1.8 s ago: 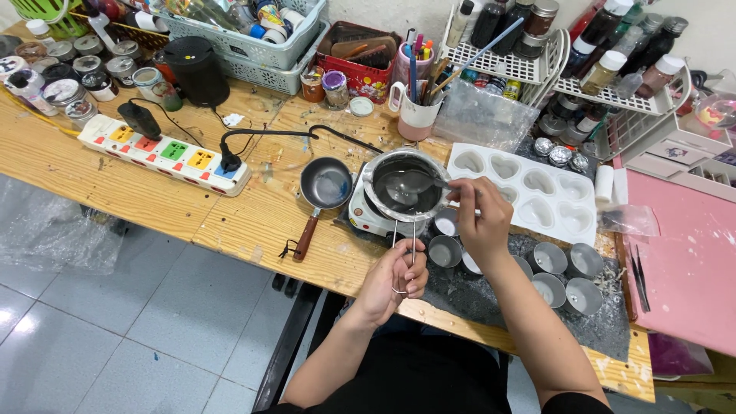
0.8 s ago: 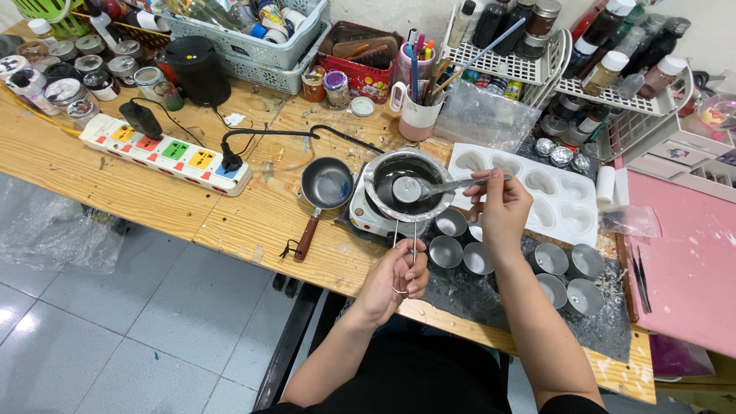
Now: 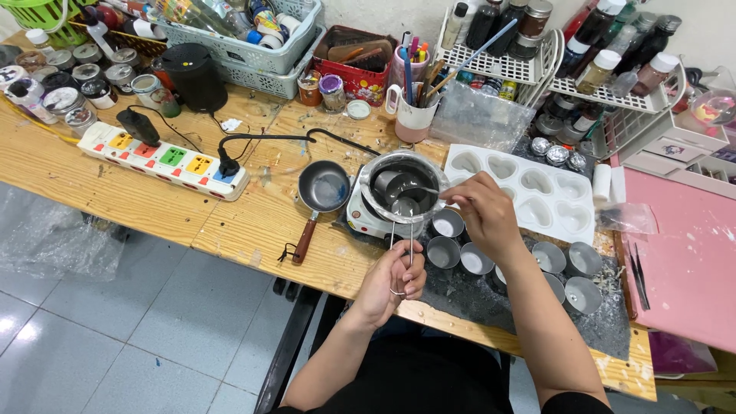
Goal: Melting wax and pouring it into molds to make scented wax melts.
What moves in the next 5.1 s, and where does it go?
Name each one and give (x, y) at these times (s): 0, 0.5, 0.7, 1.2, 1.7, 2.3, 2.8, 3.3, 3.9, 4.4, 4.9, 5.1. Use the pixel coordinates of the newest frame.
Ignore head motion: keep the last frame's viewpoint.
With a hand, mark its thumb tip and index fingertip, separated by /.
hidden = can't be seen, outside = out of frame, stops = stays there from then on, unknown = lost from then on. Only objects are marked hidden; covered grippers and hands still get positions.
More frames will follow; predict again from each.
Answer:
metal spoon: (431, 191) (427, 199) (425, 207) (441, 203) stops
black tweezers: (638, 277) (638, 277) (638, 277) (638, 277) (654, 269) (465, 183) (412, 175) (418, 192) (436, 220) (440, 225) stops
small round metal cup mold: (393, 184) (400, 182) (410, 183) (410, 183) (410, 183) (410, 183) (404, 181) (403, 181) (409, 197) (413, 200) stops
right hand: (453, 194)/(446, 194) (451, 212)/(443, 204) (452, 237)/(443, 206) (637, 273)/(661, 271) (646, 265)/(655, 264) (464, 185)/(471, 181) (419, 202)/(409, 183) (439, 215)/(418, 199) (452, 247)/(435, 236) (453, 253)/(441, 243) stops

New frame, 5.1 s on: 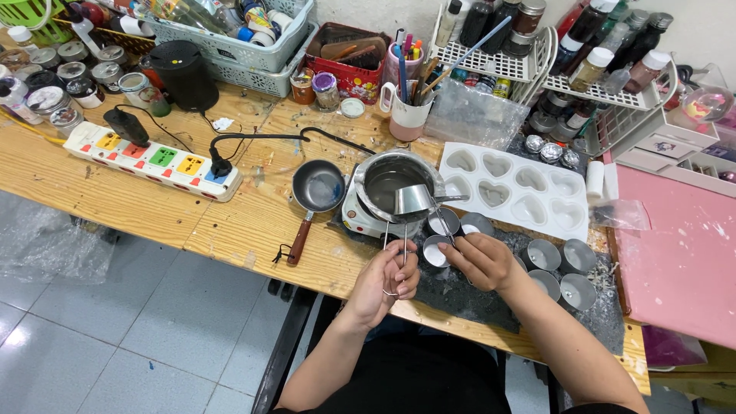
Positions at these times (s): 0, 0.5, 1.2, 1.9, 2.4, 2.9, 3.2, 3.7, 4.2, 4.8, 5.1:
black tweezers: (443, 225) (444, 224) (444, 223) (538, 172) (564, 233) (559, 258) (573, 259) (522, 168) (448, 149) (656, 241) (672, 282)
small round metal cup mold: (413, 200) (413, 200) (413, 200) (487, 172) (514, 231) (514, 238) stops
small round metal cup mold: (509, 270) (509, 270) (509, 270) (509, 270) (509, 270) (509, 269) (514, 261) (456, 172) (396, 180) stops
right hand: (448, 251)/(444, 241) (445, 251)/(444, 242) (445, 246)/(445, 239) (533, 171)/(530, 167) (559, 233)/(556, 227) (547, 259)/(545, 249) (564, 260)/(563, 251) (515, 166)/(515, 158) (440, 151)/(440, 146) (639, 240)/(648, 230) (666, 283)/(678, 284)

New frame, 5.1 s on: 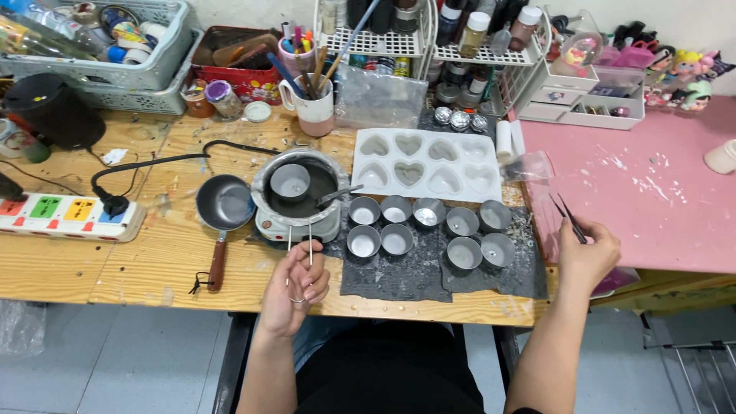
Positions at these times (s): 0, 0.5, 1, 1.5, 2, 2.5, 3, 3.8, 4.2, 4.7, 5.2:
metal spoon: (337, 193) (337, 193) (337, 193) (337, 193) (326, 160) (326, 160) (323, 174) (320, 174) (307, 188) (304, 183) (308, 177)
black tweezers: (569, 219) (552, 215) (549, 223) stops
small round metal cup mold: (290, 182) (290, 182) (284, 190) (285, 192) (287, 189) (294, 199) (298, 194) (298, 191) (274, 196) (271, 193) (281, 187)
left hand: (294, 248)/(320, 250) (287, 251)/(319, 244) (293, 246)/(320, 240) (304, 247)/(327, 239) (308, 248)/(330, 238) (310, 249)/(331, 239) stops
right hand: (568, 221)/(578, 219) (551, 226)/(561, 223) (558, 218)/(557, 212) (361, 184)/(357, 165) (342, 158)/(338, 153) (366, 142)/(358, 145) (350, 163)/(345, 164) (339, 178)/(335, 172) (329, 186)/(323, 182) (326, 186)/(319, 182) (331, 183)/(324, 176)

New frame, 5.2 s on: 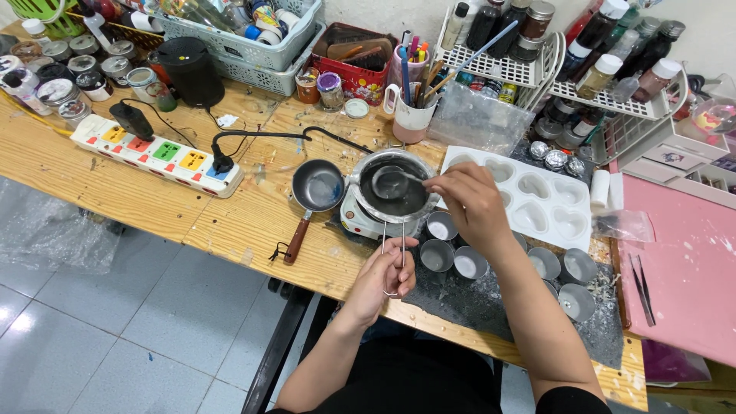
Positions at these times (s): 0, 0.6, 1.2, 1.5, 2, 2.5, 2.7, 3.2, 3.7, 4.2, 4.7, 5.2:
metal spoon: (415, 179) (415, 178) (418, 179) (423, 180) (432, 180) (428, 180) (427, 182) (434, 183) (436, 177) (438, 169) (448, 161) (455, 159)
small round metal cup mold: (389, 183) (389, 185) (390, 183) (396, 183) (402, 183) (400, 181) (399, 182) (405, 190) (406, 187) (396, 189) (390, 185) (386, 182)
left hand: (395, 249)/(414, 243) (395, 251)/(414, 244) (398, 246)/(417, 239) (401, 234)/(419, 228) (407, 226)/(423, 216) (390, 227)/(410, 215) (387, 229)/(408, 218) (397, 238)/(416, 230) (397, 253)/(413, 247) (392, 255)/(409, 248) (392, 238)/(413, 229) (387, 219)/(412, 212)
right hand: (435, 190)/(430, 182) (435, 190)/(431, 182) (437, 190)/(433, 183) (445, 189)/(440, 181) (453, 185)/(445, 179) (451, 188)/(444, 182) (450, 190)/(444, 183) (453, 191)/(449, 183) (456, 184)/(453, 178) (464, 179)/(462, 175) (484, 171)/(479, 172) (490, 168)/(485, 169)

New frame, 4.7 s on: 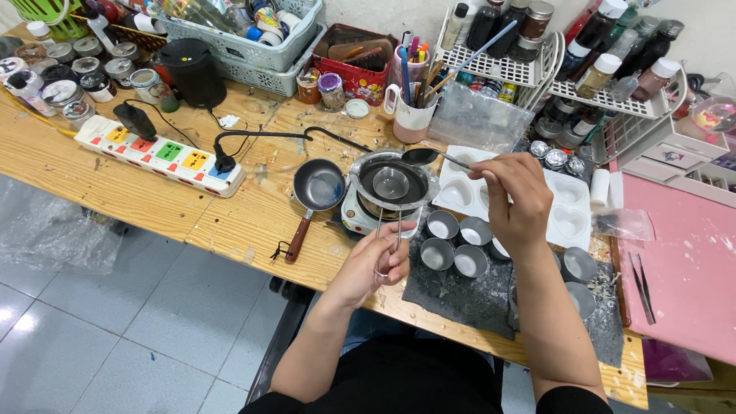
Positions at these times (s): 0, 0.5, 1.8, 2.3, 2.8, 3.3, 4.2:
metal spoon: (446, 158) (453, 156) (419, 176) (402, 187) (415, 180) (418, 199) (419, 188)
small round metal cup mold: (390, 183) (385, 179) (386, 192) (383, 189) (395, 183) (406, 193) (399, 189)
left hand: (391, 235)/(413, 226) (387, 216)/(411, 209) (393, 250)/(407, 241) (400, 239)/(408, 236) (371, 241)/(369, 232) (359, 229)/(348, 209) (360, 237)/(349, 218)
right hand: (482, 168)/(477, 168) (488, 164)/(483, 165) (446, 185)/(444, 183) (413, 203)/(410, 193) (428, 191)/(424, 182) (438, 211)/(433, 203) (440, 203)/(434, 194)

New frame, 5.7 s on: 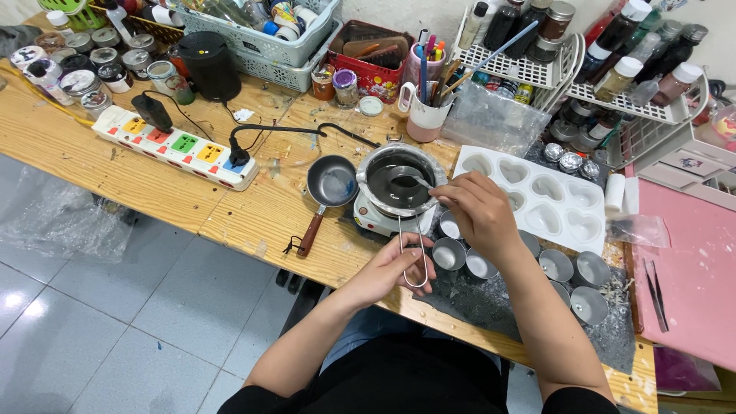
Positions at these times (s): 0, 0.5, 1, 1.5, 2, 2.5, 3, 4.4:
metal spoon: (421, 181) (412, 199) (416, 180) (402, 174) (397, 173) (420, 184) (429, 173) (429, 182)
right hand: (440, 201)/(435, 192) (435, 222)/(425, 209) (433, 192)/(428, 184) (410, 176)/(410, 172) (404, 172)/(405, 169) (434, 180)/(430, 178) (444, 165)/(437, 167) (459, 174)/(447, 177)

